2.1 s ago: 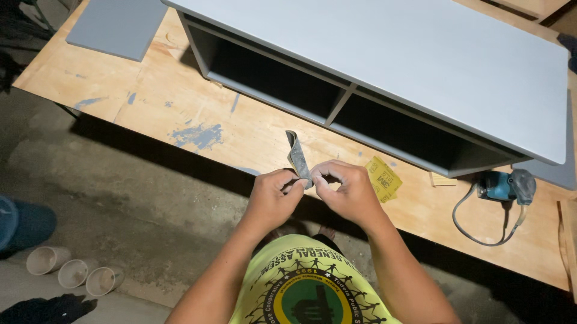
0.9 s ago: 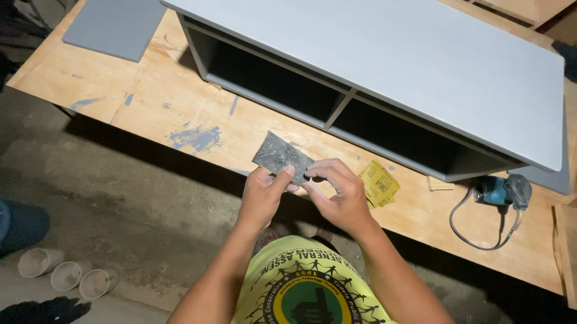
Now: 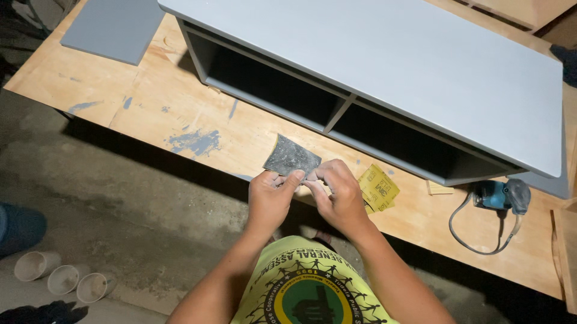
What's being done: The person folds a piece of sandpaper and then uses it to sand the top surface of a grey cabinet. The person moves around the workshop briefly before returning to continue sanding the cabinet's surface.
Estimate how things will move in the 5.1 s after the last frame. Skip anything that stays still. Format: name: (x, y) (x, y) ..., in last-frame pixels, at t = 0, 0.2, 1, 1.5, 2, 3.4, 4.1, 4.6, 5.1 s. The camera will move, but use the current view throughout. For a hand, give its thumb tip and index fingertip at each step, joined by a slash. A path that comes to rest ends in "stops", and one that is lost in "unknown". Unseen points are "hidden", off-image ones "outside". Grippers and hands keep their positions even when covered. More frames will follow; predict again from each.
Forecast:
folded grey sandpaper: (292, 158) (289, 158) (289, 158) (293, 166) (288, 162) (304, 176) (294, 176) (290, 171) (297, 174)
left hand: (297, 175)/(296, 179) (294, 171)/(295, 174) (288, 175)/(287, 178) (286, 186)/(285, 180) (286, 172)/(288, 178) (299, 187)/(301, 188) (293, 182)/(294, 183) (305, 183)/(301, 188) (303, 185)/(301, 182)
right hand: (305, 179)/(310, 182) (305, 176)/(311, 175) (307, 178)/(309, 177) (307, 179)/(317, 161) (300, 186)/(294, 177) (320, 179)/(321, 164) (322, 181)/(316, 165) (314, 180)/(313, 179) (312, 182)/(308, 184)

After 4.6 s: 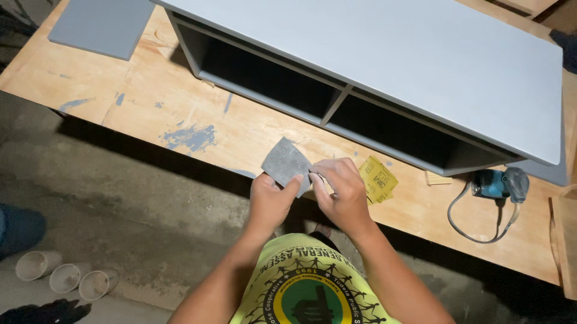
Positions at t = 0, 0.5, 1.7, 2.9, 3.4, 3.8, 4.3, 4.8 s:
folded grey sandpaper: (287, 165) (293, 168) (294, 171) (295, 173) (294, 175) (291, 175) (294, 179) (293, 180)
left hand: (302, 177)/(299, 182) (300, 179)/(298, 176) (294, 179)/(301, 177) (295, 177)/(303, 178) (294, 180)/(302, 175) (295, 184)/(296, 168) (290, 177)/(295, 170) (291, 177)/(298, 172)
right hand: (311, 173)/(309, 172) (309, 175)/(305, 177) (302, 171)/(299, 170) (304, 169)/(305, 175) (307, 166)/(308, 171) (301, 169)/(298, 169) (302, 168)/(301, 169) (300, 170)/(300, 176)

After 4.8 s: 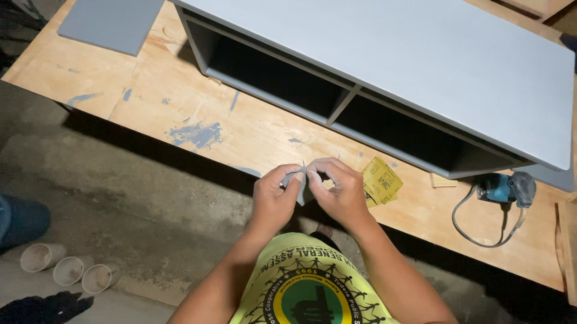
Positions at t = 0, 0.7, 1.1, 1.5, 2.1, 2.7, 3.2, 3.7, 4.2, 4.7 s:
folded grey sandpaper: (300, 180) (300, 185) (300, 185) (296, 177) (297, 181) (297, 182) (298, 184) (295, 160) (297, 157) (304, 162)
left hand: (298, 177)/(305, 172) (297, 178)/(302, 170) (295, 178)/(303, 172) (290, 170)/(291, 159) (292, 171)/(291, 164) (294, 174)/(293, 166) (294, 179)/(292, 168) (306, 177)/(295, 157) (299, 172)/(299, 166) (304, 177)/(305, 171)
right hand: (308, 170)/(308, 176) (309, 167)/(310, 174) (308, 169)/(310, 174) (314, 161)/(302, 160) (313, 175)/(308, 168) (309, 178)/(308, 168) (310, 180)/(307, 171) (316, 169)/(309, 165) (314, 171)/(311, 163) (313, 170)/(310, 170)

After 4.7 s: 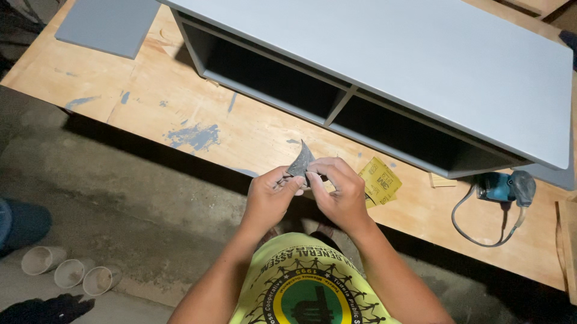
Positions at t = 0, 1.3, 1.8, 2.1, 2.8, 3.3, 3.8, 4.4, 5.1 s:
folded grey sandpaper: (301, 163) (300, 183) (298, 187) (288, 177) (289, 176) (316, 175) (364, 166) (413, 156) (431, 164)
left hand: (302, 178)/(303, 173) (296, 180)/(302, 177) (296, 185)/(301, 182) (280, 174)/(283, 169) (295, 181)/(295, 168) (319, 177)/(317, 166) (362, 166)/(361, 162) (410, 153)/(412, 144) (432, 148)/(432, 141)
right hand: (310, 171)/(307, 172) (307, 175)/(307, 181) (307, 179)/(307, 181) (307, 174)/(307, 172) (302, 177)/(308, 171) (325, 168)/(318, 170) (381, 168)/(375, 158) (442, 159)/(442, 148) (436, 163)/(438, 155)

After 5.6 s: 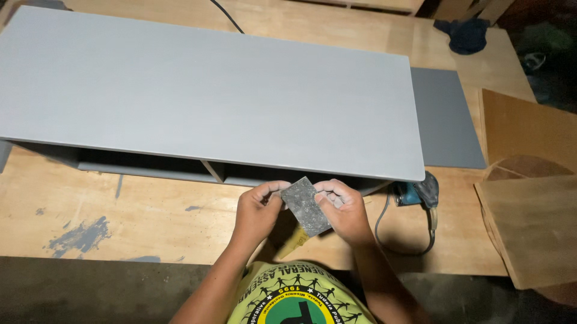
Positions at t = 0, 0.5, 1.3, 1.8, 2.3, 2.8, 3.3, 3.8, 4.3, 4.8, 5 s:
folded grey sandpaper: (307, 206) (312, 205) (315, 201) (307, 197) (285, 193) (257, 167) (232, 157) (270, 157) (262, 152) (256, 145) (312, 145)
left hand: (280, 196)/(289, 185) (289, 196)/(290, 185) (291, 195)/(292, 182) (275, 191)/(285, 179) (257, 189)/(263, 179) (188, 168)/(195, 172) (185, 185)/(189, 150) (200, 190)/(210, 153) (215, 189)/(220, 153) (203, 174)/(215, 150) (195, 163)/(203, 141)
right hand: (315, 196)/(312, 189) (319, 195)/(316, 189) (321, 195)/(317, 186) (316, 199)/(307, 167) (294, 208)/(289, 171) (262, 182)/(266, 156) (243, 187)/(223, 152) (272, 188)/(267, 154) (267, 182)/(250, 152) (229, 180)/(246, 143) (297, 169)/(306, 139)

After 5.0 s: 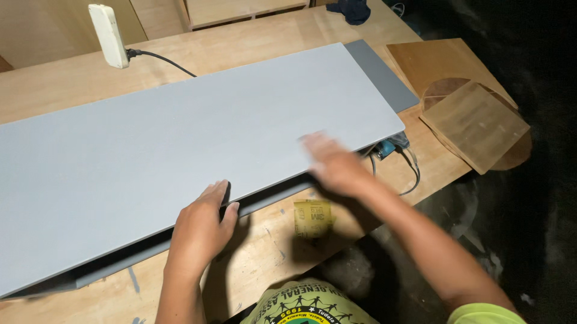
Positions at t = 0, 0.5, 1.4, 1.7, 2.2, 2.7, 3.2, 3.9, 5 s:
folded grey sandpaper: (313, 142) (297, 142) (281, 147) (369, 102) (376, 99) (367, 99) (364, 94) (271, 137) (357, 96)
left hand: (233, 205)/(223, 184) (221, 171)/(220, 162) (228, 174)/(227, 167) (230, 177)/(228, 170) (247, 170)/(246, 160) (240, 173)/(245, 159) stops
right hand: (311, 167)/(304, 140) (294, 161)/(291, 151) (276, 177)/(267, 152) (358, 110)/(361, 98) (364, 106)/(366, 95) (357, 105)/(358, 92) (353, 100)/(356, 88) (267, 163)/(257, 143) (352, 109)/(348, 93)

